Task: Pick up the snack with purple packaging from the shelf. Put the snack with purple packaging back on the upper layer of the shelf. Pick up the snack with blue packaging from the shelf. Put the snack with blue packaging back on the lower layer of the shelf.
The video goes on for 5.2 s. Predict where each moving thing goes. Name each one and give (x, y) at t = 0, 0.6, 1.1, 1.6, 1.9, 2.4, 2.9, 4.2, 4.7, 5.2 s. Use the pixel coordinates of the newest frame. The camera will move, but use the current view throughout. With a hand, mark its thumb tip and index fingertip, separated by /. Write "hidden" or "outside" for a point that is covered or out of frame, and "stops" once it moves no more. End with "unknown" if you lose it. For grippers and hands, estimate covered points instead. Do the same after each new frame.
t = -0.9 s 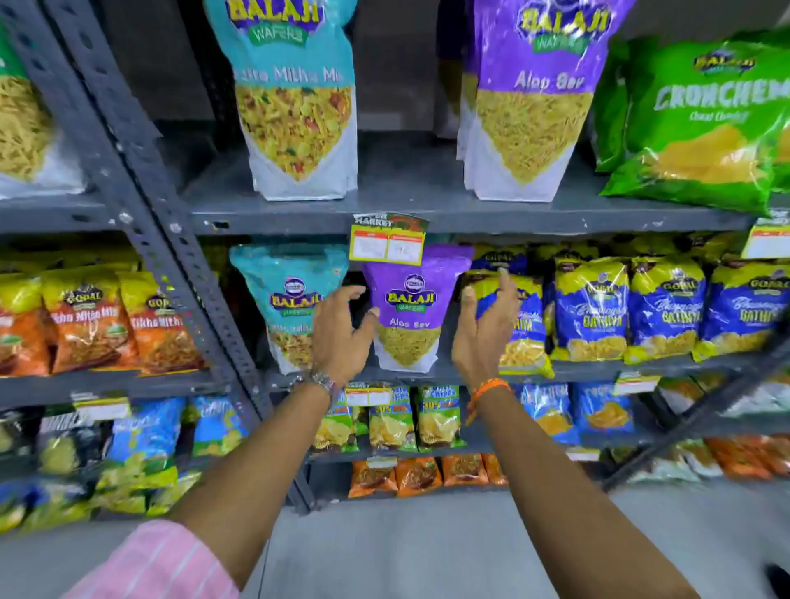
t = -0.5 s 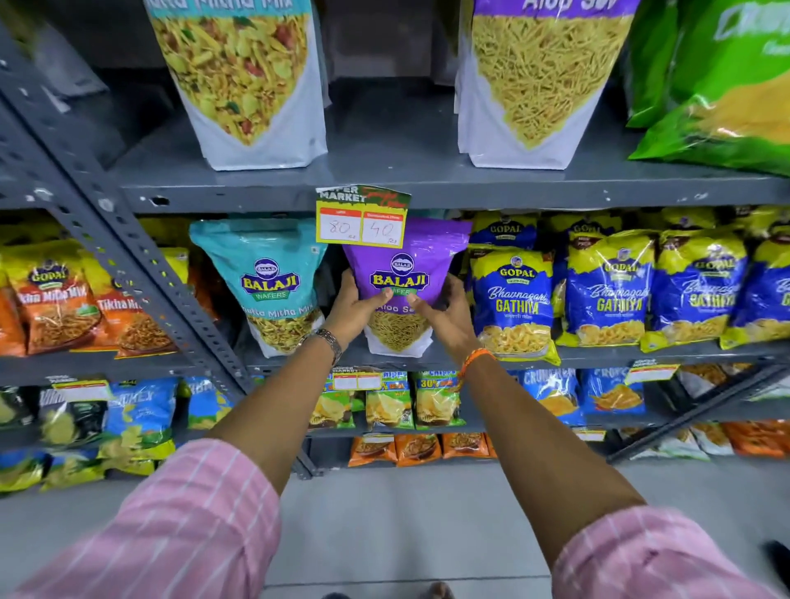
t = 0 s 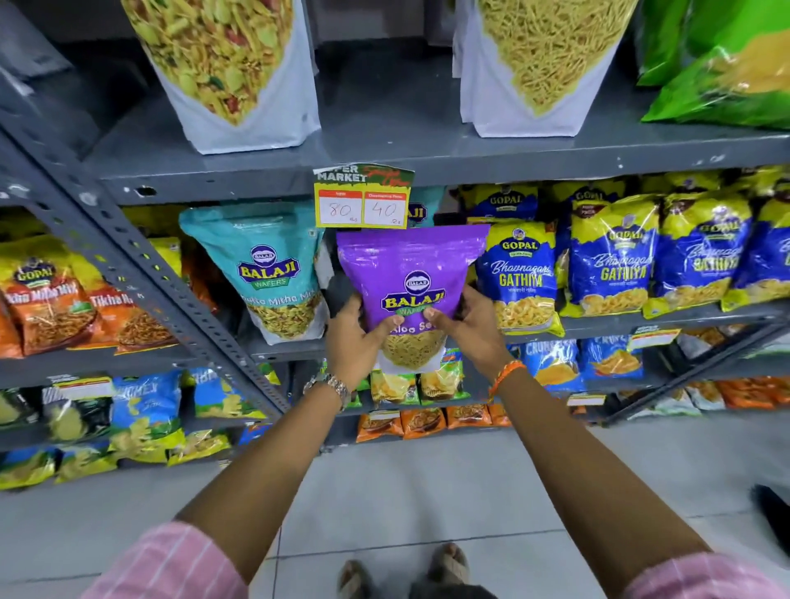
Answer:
purple Balaji Aloo Sev pouch: (413, 303) (405, 290) outside outside outside stops
teal-blue Balaji Khatta Mitha Mix pouch: (228, 40) (228, 40) (228, 40) (228, 40) (228, 40) (228, 40) outside (235, 250) (393, 355) (400, 257)
left hand: (406, 313)/(380, 300) (388, 310)/(367, 281) outside outside outside (181, 20)/outside (220, 95)/(137, 46) (250, 380)/(189, 299) (396, 436)/(361, 383) (399, 313)/(371, 285)
right hand: (427, 312)/(435, 293) (435, 296)/(437, 258) outside outside outside (217, 31)/outside (234, 84)/(259, 2) (303, 330)/(304, 272) (411, 408)/(426, 378) (424, 296)/(441, 274)

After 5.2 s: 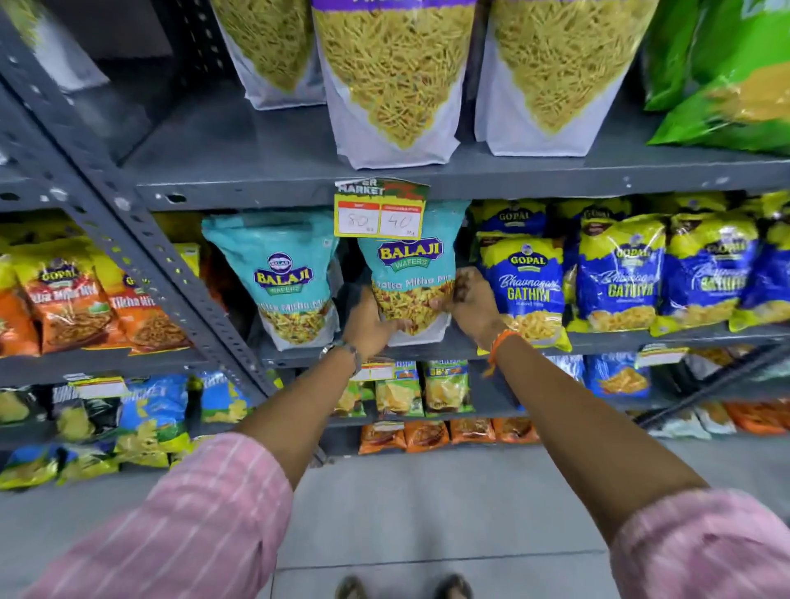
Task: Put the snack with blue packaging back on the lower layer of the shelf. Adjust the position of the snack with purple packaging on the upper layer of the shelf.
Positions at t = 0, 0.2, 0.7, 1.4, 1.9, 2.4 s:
purple Balaji Aloo Sev pouch: (395, 43) (395, 43) (395, 43) (395, 43) outside outside
teal-blue Balaji Khatta Mitha Mix pouch: (411, 268) (408, 273) (410, 280) (404, 283) stops
left hand: (409, 323)/(382, 294) (404, 326)/(375, 294) (395, 326)/(369, 298) (362, 222)/(339, 180) (383, 81)/(338, 39) (260, 62)/(227, 30)
right hand: (434, 307)/(451, 286) (429, 310)/(448, 288) (429, 315)/(445, 291) (460, 177)/(499, 161) (423, 70)/(436, 52) (302, 65)/(339, 42)

